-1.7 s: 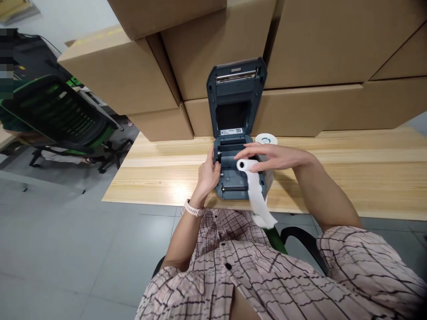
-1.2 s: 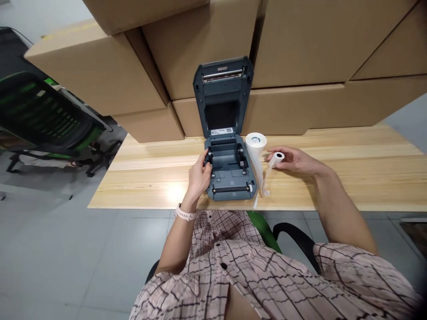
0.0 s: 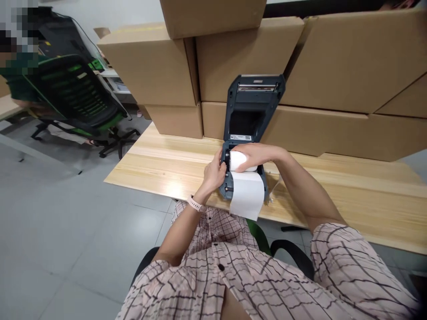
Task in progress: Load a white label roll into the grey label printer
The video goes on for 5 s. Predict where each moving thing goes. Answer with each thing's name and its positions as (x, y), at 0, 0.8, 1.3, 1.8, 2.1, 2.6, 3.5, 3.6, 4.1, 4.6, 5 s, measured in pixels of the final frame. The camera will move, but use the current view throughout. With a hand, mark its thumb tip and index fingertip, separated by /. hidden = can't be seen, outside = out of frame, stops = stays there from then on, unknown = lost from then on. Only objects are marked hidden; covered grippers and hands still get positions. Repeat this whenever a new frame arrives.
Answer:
grey label printer: (244, 142) (244, 142) (244, 142) (244, 142) (243, 143) (244, 165) stops
left hand: (223, 163)/(222, 147) (225, 162)/(226, 149) (227, 162)/(225, 149) (251, 207)/(256, 190) (241, 215)/(253, 203) (228, 222)/(240, 216) (231, 181)/(222, 165) (225, 191)/(216, 178) (245, 214)/(238, 225) (215, 186)/(215, 179) (220, 189)/(218, 170)
right hand: (235, 171)/(231, 160) (238, 194)/(231, 179) (238, 196)/(230, 181) (274, 153)/(269, 149) (299, 58)/(273, 66) (264, 178)/(251, 169) (258, 184)/(266, 163) (258, 184)/(266, 162) (254, 184)/(254, 170) (238, 188)/(240, 178) (269, 188)/(267, 171)

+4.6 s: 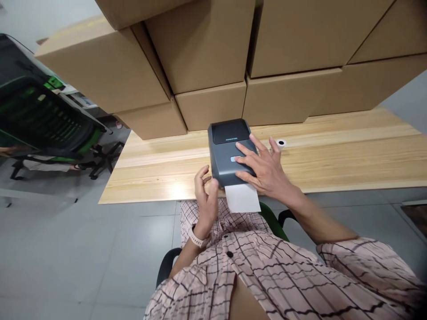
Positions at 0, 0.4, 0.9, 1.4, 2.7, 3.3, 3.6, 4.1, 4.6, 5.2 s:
grey label printer: (233, 154) (234, 153) (235, 153) (235, 153) (229, 130) stops
large white label roll: hidden hidden hidden hidden (229, 146) (276, 109) (261, 125) (257, 131) stops
small white paper roll: (281, 144) (281, 144) (281, 144) (281, 144) (281, 144) (281, 144) (281, 144) (281, 144) (284, 143) (230, 155)
left hand: (210, 179)/(208, 171) (216, 180)/(209, 162) (215, 179)/(210, 163) (213, 181)/(209, 164) (215, 155)/(216, 151) stops
right hand: (233, 174)/(232, 164) (262, 166)/(257, 150) (260, 170)/(258, 151) (262, 169)/(258, 151) (225, 156)/(217, 140) (277, 126)/(266, 78) (258, 134)/(250, 106) (283, 136)/(275, 119) (284, 152)/(254, 149) (225, 166)/(217, 147)

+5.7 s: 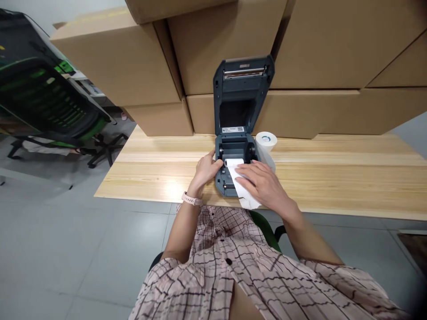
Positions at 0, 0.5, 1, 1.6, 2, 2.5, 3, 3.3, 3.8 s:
grey label printer: (236, 138) (236, 138) (236, 138) (236, 138) (235, 136) (238, 162) (238, 161) (238, 161) (237, 137)
left hand: (219, 162)/(222, 154) (220, 162)/(222, 153) (226, 158)/(217, 136) (236, 172)/(237, 157) (251, 208)/(256, 188) (225, 188)/(217, 170) (232, 177)/(215, 158) (229, 198)/(232, 205) (254, 202)/(248, 213)
right hand: (237, 178)/(233, 172) (232, 183)/(230, 173) (234, 183)/(230, 178) (242, 182)/(236, 183) (301, 38)/(262, 45) (256, 178)/(244, 167) (253, 180)/(260, 151) (255, 178)/(253, 159) (248, 177)/(240, 171)

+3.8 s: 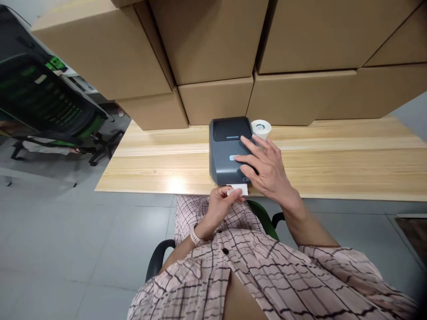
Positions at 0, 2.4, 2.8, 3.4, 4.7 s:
large white label roll: (261, 130) (261, 130) (261, 130) (260, 125) (230, 143)
small white paper roll: hidden (319, 140) (292, 154) stops
left hand: (246, 187)/(241, 199) (215, 149)/(210, 132) (216, 149)/(212, 132) (214, 149)/(210, 132) (214, 147)/(214, 132)
right hand: (240, 164)/(233, 159) (317, 145)/(314, 131) (288, 144)/(280, 124) (257, 138)/(247, 123) (232, 182)/(218, 172)

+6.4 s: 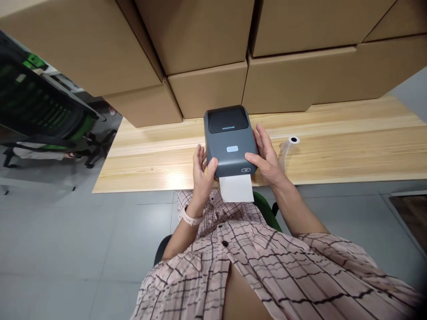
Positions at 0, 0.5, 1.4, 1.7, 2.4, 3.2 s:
grey label printer: (230, 142) (229, 143) (230, 143) (231, 143) (225, 118) (225, 117)
left hand: (214, 161)/(202, 148) (238, 185)/(237, 192) (208, 164)/(203, 146) (206, 167)/(203, 149) (210, 136)/(201, 120) (209, 144)/(210, 139)
right hand: (244, 154)/(256, 123) (245, 155)/(232, 148) (262, 157)/(255, 133) (266, 157)/(254, 137) (247, 33)/(241, 16) (223, 149)/(209, 126)

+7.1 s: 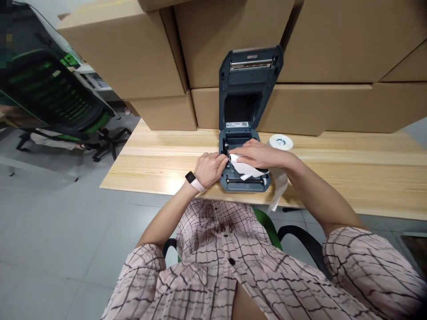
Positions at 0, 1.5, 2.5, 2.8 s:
left hand: (228, 158)/(223, 163) (228, 160)/(231, 156) stops
right hand: (236, 159)/(228, 156) (238, 159)/(236, 160) (238, 170)/(236, 165) (242, 177)/(233, 171)

